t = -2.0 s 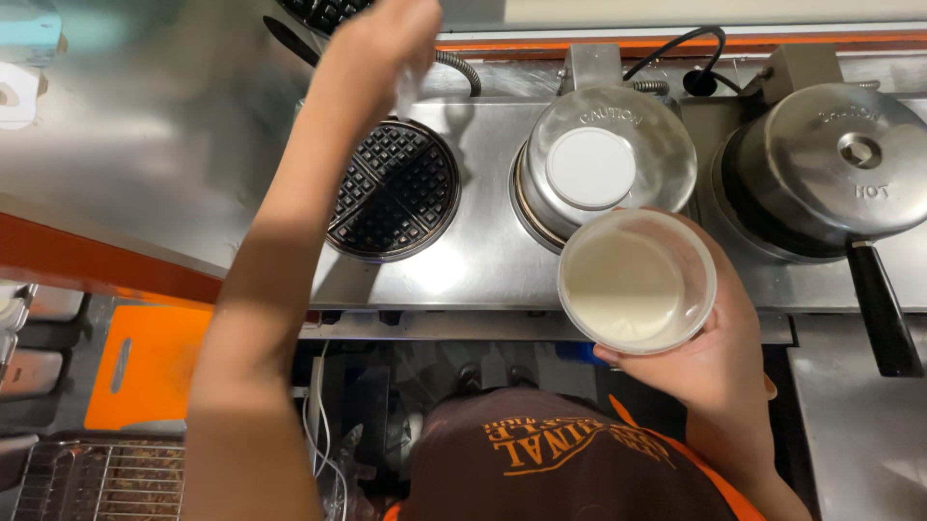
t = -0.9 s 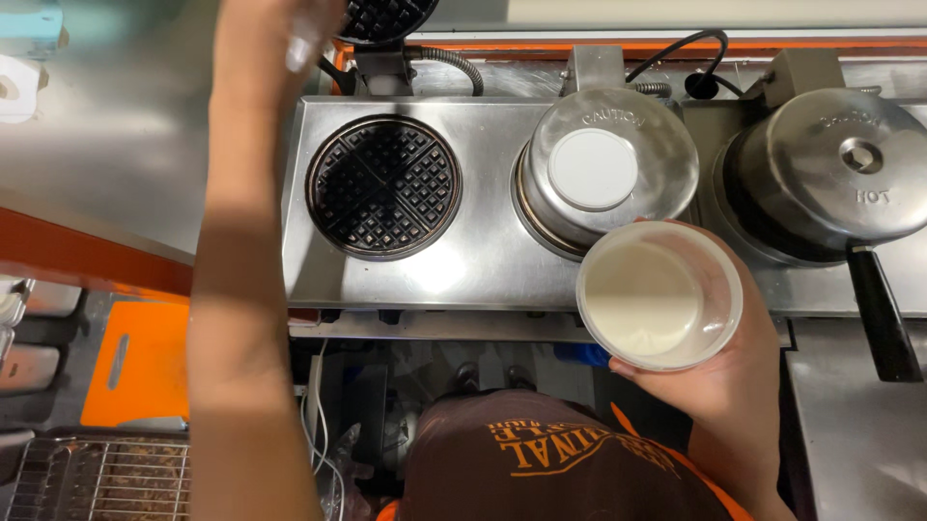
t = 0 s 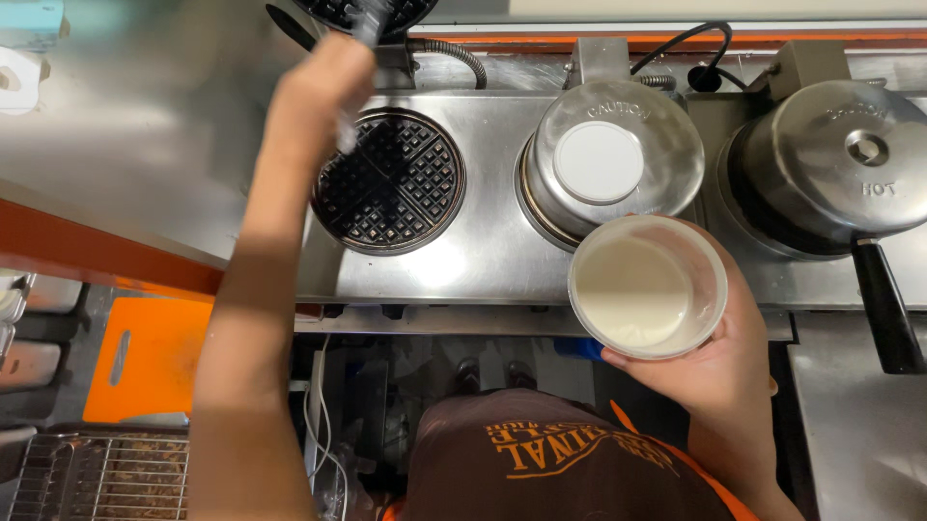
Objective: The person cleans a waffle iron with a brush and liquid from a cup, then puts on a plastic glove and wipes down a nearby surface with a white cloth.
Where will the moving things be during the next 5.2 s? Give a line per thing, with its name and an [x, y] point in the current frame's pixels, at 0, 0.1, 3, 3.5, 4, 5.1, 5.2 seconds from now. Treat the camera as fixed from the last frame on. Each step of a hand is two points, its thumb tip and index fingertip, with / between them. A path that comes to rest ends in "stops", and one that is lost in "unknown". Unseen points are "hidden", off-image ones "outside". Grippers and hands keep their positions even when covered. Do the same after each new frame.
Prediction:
clear-handled pastry brush: [358, 72] [319, 80] hidden [315, 30] [421, 135] [359, 167] [326, 155]
left hand: [359, 79]/[355, 74] [336, 48]/[332, 43] unknown

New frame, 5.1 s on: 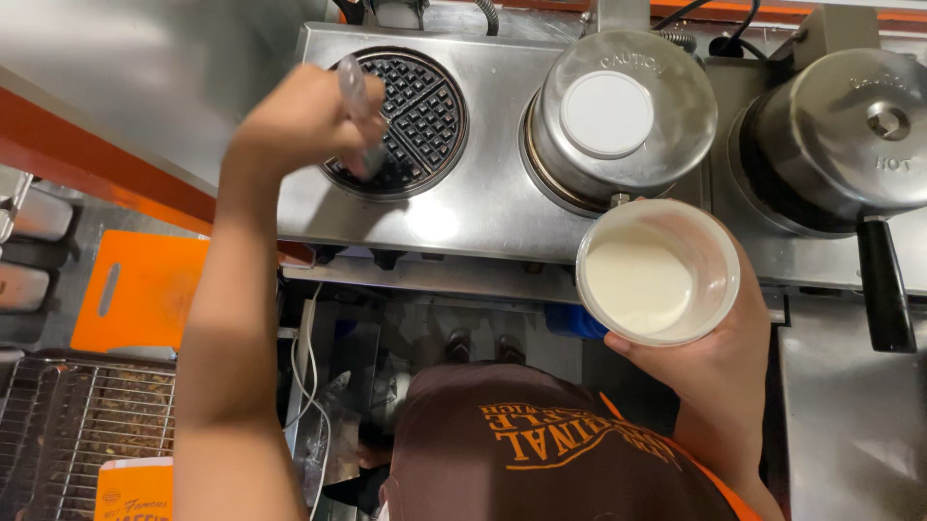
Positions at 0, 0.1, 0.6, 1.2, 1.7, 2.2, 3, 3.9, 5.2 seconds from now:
clear-handled pastry brush: [361, 116] [326, 99] [319, 57] [277, 240] [288, 147] [233, 107] [320, 85] [319, 76] [346, 15]
small translucent plastic cup: hidden hidden [615, 258] [509, 233] [493, 239] [497, 214] [638, 254] [671, 252] [697, 249]
left hand: [375, 131]/[353, 130] [345, 107]/[335, 112] [329, 32]/[328, 53] [389, 286]/[365, 228] [365, 177]/[354, 167] [256, 83]/[260, 97] [346, 103]/[345, 113] [344, 70]/[335, 79] [368, 4]/[362, 15]

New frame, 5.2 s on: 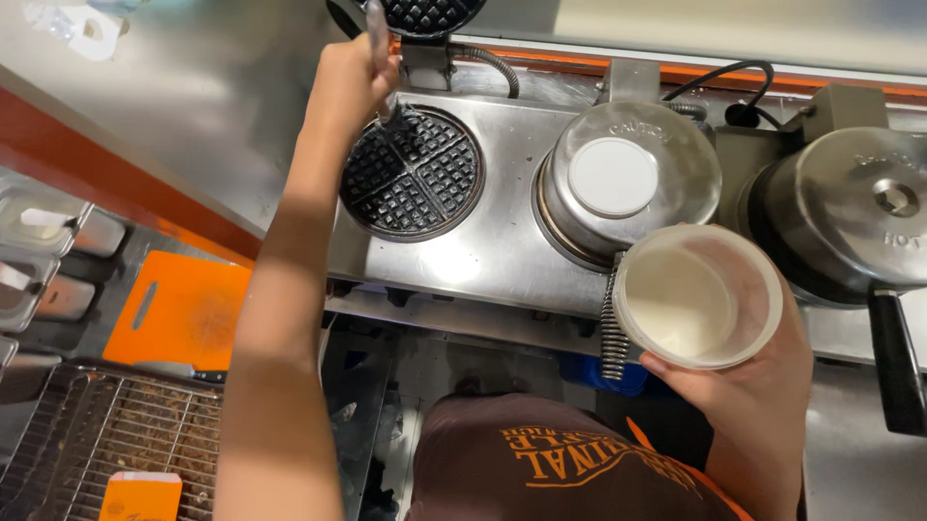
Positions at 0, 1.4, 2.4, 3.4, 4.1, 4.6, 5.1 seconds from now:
clear-handled pastry brush: [384, 72] [336, 109] [390, 167] [371, 101] [389, 110] [442, 116] [450, 96]
small translucent plastic cup: [697, 297] [722, 287] [703, 287] [677, 303] [690, 308] [674, 302] [684, 301]
left hand: [404, 63]/[398, 72] [356, 103]/[348, 108] [403, 162]/[394, 165] [383, 95]/[368, 106] [406, 100]/[390, 100] [454, 113]/[448, 116] [476, 109]/[464, 114]
right hand: [641, 356]/[712, 251] [659, 344]/[734, 243] [649, 340]/[719, 244] [622, 364]/[685, 261] [631, 365]/[703, 270] [622, 358]/[687, 256] [627, 354]/[696, 259]

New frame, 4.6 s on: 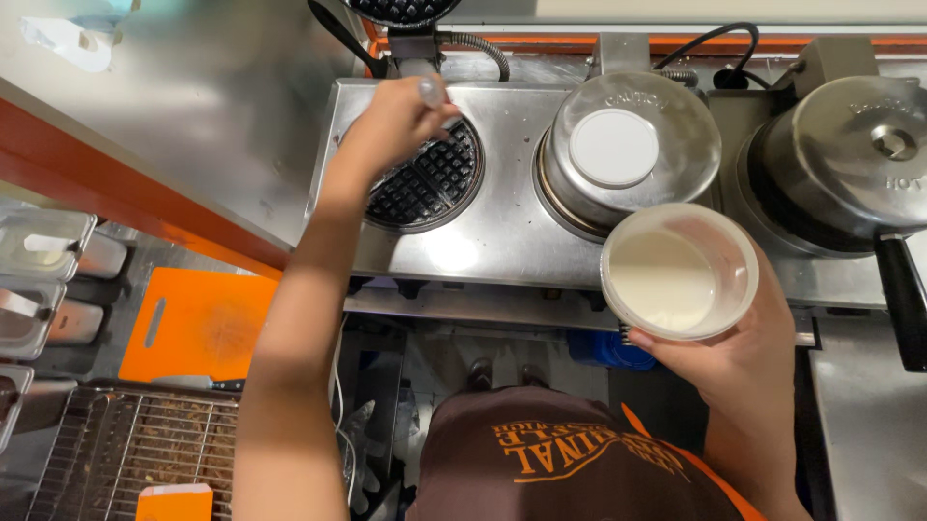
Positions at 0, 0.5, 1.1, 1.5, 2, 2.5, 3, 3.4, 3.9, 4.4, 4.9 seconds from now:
clear-handled pastry brush: [432, 104] [439, 83] [444, 89] [350, 146] [376, 133] [425, 110] [409, 124] [374, 76] [398, 100] [420, 75] [416, 79]
small translucent plastic cup: [679, 272] [689, 270] [699, 272] [727, 284] [732, 284] [750, 285] [737, 279] [689, 284] [644, 276] [626, 284] [616, 285]
left hand: [444, 100]/[438, 103] [466, 95]/[454, 100] [469, 104]/[454, 114] [359, 152]/[365, 162] [378, 141]/[365, 146] [442, 129]/[436, 138] [433, 122]/[431, 147] [376, 62]/[365, 68] [416, 89]/[406, 113] [445, 69]/[435, 85] [428, 86]/[417, 94]
right hand: [631, 332]/[689, 225] [635, 328]/[699, 227] [649, 337]/[713, 230] [677, 342]/[737, 238] [684, 346]/[741, 239] [700, 341]/[766, 238] [687, 335]/[751, 236] [636, 347]/[702, 235] [600, 340]/[657, 233] [581, 346]/[639, 238] [572, 342]/[631, 238]

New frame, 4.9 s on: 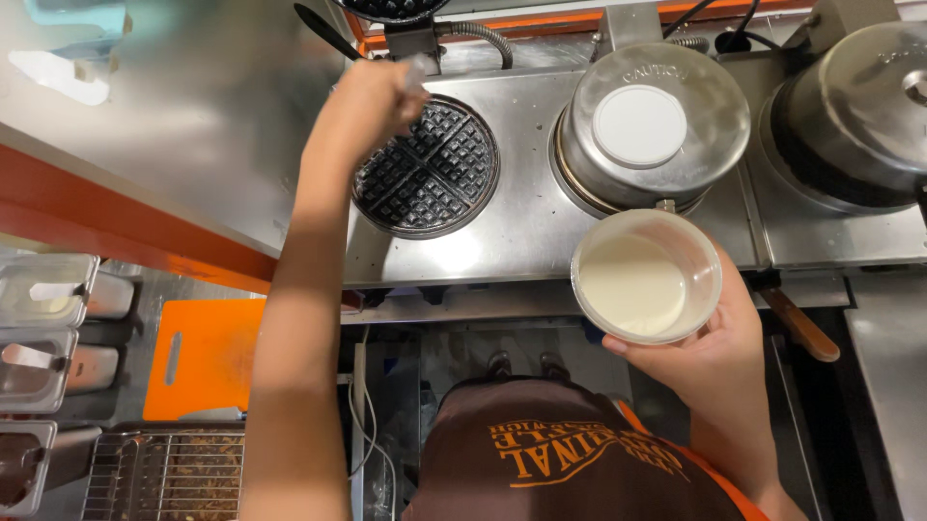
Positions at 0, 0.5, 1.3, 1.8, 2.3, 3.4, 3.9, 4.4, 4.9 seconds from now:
clear-handled pastry brush: [413, 87] [430, 142] [349, 88] outside [437, 22] [348, 55] [442, 67] [453, 66] [435, 68]
small translucent plastic cup: [646, 278] [633, 276] [666, 280] [691, 282] [677, 279] [700, 278] [716, 284] [769, 294] [801, 302]
left hand: [426, 92]/[415, 101] [432, 144]/[430, 146] [375, 70]/[365, 72] [410, 2]/outside outside [344, 58]/[345, 29] [445, 79]/[466, 55] [443, 63]/[453, 38] [446, 68]/[450, 45]
right hand: [606, 340]/[656, 227] [597, 339]/[645, 226] [623, 340]/[675, 229] [643, 339]/[697, 236] [636, 343]/[693, 228] [651, 342]/[711, 229] [668, 348]/[726, 231] [728, 354]/[780, 240] [762, 366]/[808, 246]

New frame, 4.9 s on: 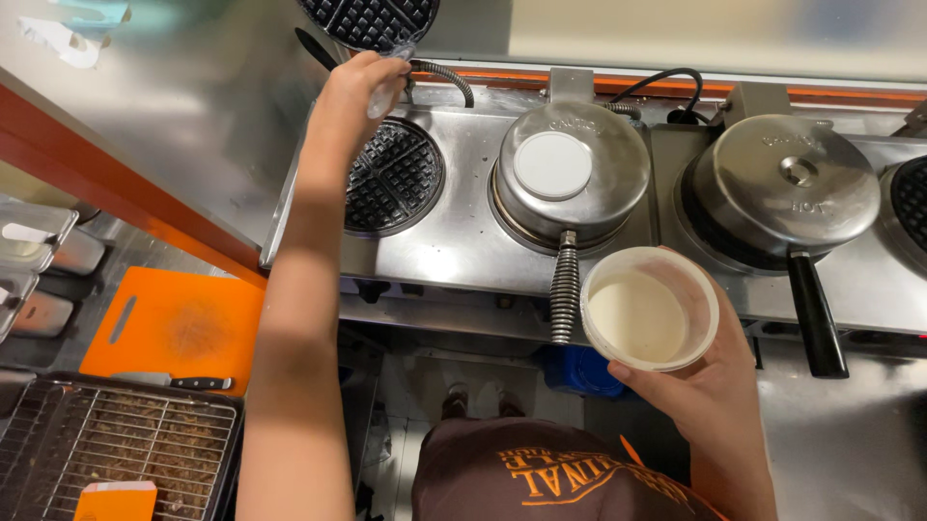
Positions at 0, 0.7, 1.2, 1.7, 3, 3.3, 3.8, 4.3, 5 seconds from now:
clear-handled pastry brush: [388, 84] [388, 59] [490, 128] [528, 131] [727, 237] [736, 358] [841, 477] outside outside
small translucent plastic cup: [649, 308] [707, 315] [704, 306] [686, 270] [892, 472] outside outside stops
round white lid: [552, 164] [552, 164] [562, 155] [589, 140] [900, 463] outside outside stops
left hand: [398, 85]/[403, 66] [389, 58]/[388, 52] [569, 187]/[544, 116] [594, 170]/[558, 117] [719, 326]/[762, 322] [750, 389]/[811, 360] outside [801, 477]/outside [750, 461]/[798, 444]
right hand: [615, 364]/[663, 264] [663, 363]/[719, 273] [664, 349]/[720, 269] [648, 310]/[714, 240] [855, 447]/outside [886, 457]/outside outside/[853, 514] outside outside

